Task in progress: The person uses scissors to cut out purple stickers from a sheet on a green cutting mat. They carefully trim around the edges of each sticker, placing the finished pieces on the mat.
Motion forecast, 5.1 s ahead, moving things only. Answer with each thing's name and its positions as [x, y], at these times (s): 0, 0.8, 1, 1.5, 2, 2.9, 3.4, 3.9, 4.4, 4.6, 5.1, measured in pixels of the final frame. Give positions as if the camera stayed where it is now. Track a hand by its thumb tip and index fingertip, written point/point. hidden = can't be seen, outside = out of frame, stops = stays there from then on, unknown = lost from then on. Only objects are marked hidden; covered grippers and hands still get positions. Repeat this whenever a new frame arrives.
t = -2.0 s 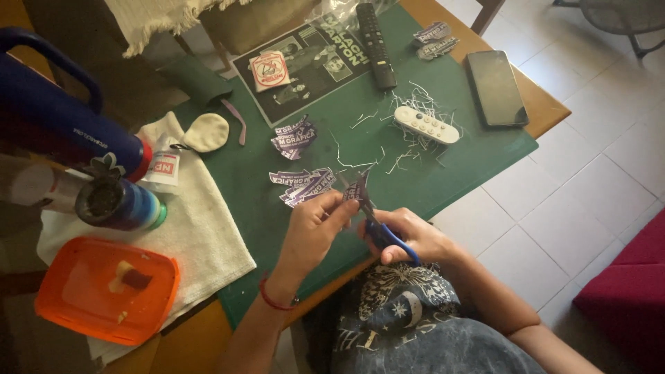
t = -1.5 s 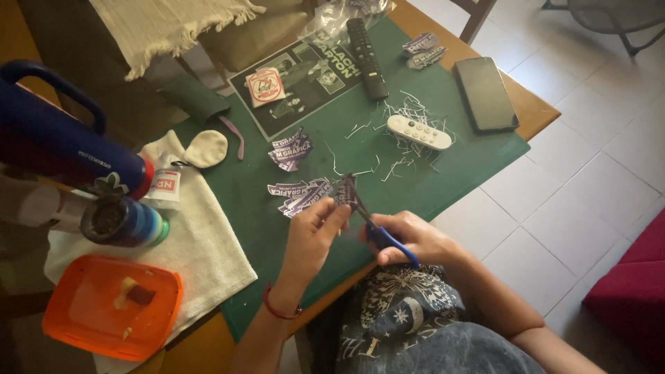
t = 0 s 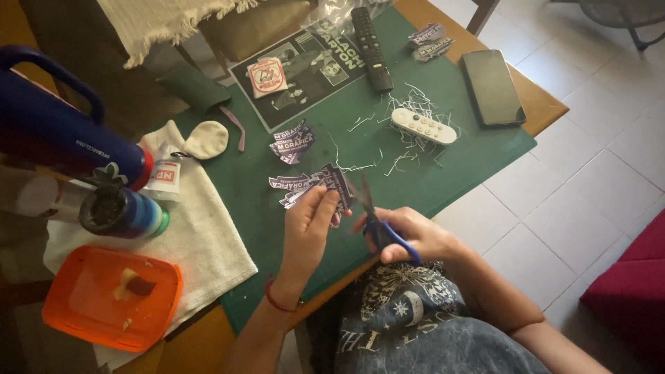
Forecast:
purple sticker with white lettering: [337, 187] [349, 192] [349, 193] [348, 193] [349, 192] [358, 197] [362, 199] [362, 200] [343, 210] stops
left hand: [333, 193]/[344, 207] [344, 199]/[352, 210] [342, 198]/[349, 212] [346, 199]/[350, 216] [347, 201]/[350, 221] [358, 207]/[359, 227] [362, 209]/[362, 228] [357, 206]/[362, 210] [340, 195]/[345, 198] [340, 196]/[345, 201] [343, 198]/[346, 205]
right hand: [380, 263]/[357, 237] [375, 267]/[361, 245] [377, 267]/[358, 245] [375, 264]/[357, 245] [367, 259]/[360, 241] [364, 253]/[367, 238] [362, 248]/[367, 233] [362, 249]/[369, 232] [358, 262]/[359, 242] [358, 265]/[357, 242] [362, 267]/[362, 245]

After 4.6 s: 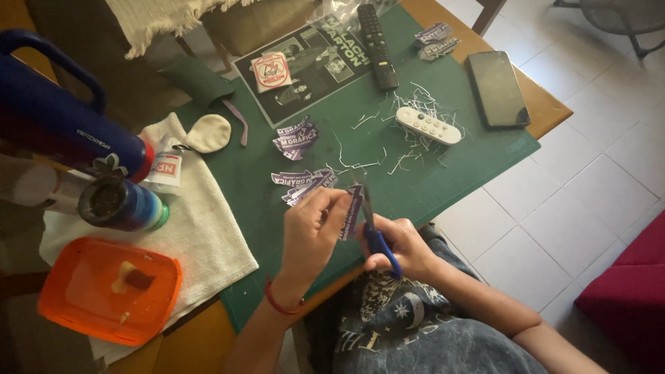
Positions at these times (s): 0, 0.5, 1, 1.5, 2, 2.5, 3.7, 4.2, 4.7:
purple sticker with white lettering: [350, 212] [350, 214] [347, 207] [347, 206] [358, 221] [358, 223] [371, 218] [345, 195] [343, 199]
left hand: [348, 196]/[352, 201] [350, 198]/[353, 205] [348, 197]/[348, 204] [347, 197]/[347, 206] [360, 204]/[360, 211] [360, 203]/[360, 214] [361, 203]/[365, 214] [340, 193]/[347, 197] [339, 197]/[344, 196]
right hand: [363, 266]/[362, 243] [367, 268]/[367, 246] [368, 270]/[371, 250] [370, 272]/[373, 250] [378, 268]/[370, 250] [383, 268]/[375, 251] [368, 255]/[371, 242] stops

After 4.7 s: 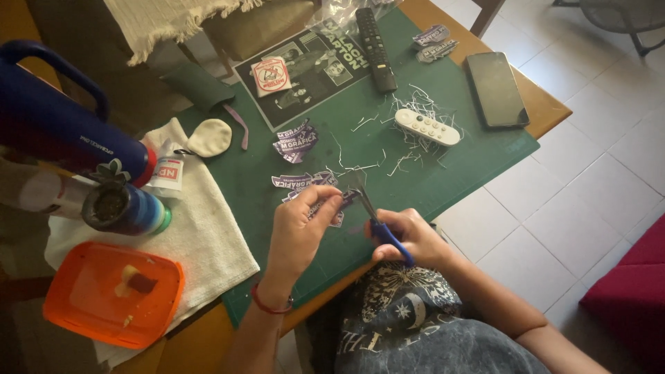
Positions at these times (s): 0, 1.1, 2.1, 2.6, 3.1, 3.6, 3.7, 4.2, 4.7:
left hand: [338, 199]/[343, 197] [341, 204]/[346, 200] [343, 206]/[338, 188] [338, 204]/[332, 187] [344, 208]/[331, 187] [343, 201]/[342, 221] [343, 199]/[340, 222] [344, 198]/[337, 223] [334, 195]/[333, 208]
right hand: [369, 260]/[372, 241] [373, 259]/[379, 242] [376, 258]/[381, 243] [378, 257]/[379, 241] [379, 254]/[382, 239] [376, 259]/[381, 242] [376, 260]/[381, 242] [376, 260]/[380, 242] [377, 248]/[382, 235]

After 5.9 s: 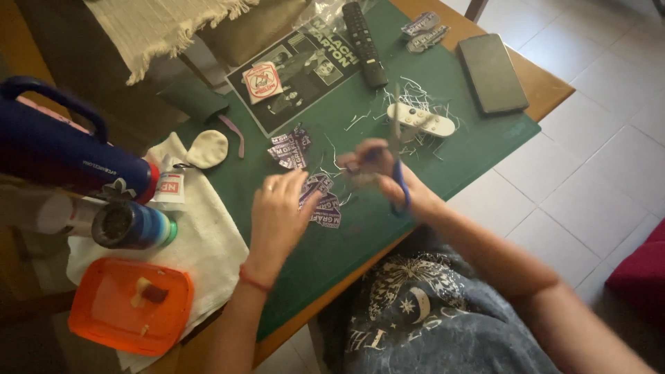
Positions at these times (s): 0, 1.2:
blue-handled scissors: [396, 163] [427, 141]
left hand: [317, 194]/[306, 173] [374, 170]/[360, 153]
right hand: [365, 192]/[346, 172] [432, 157]/[396, 133]

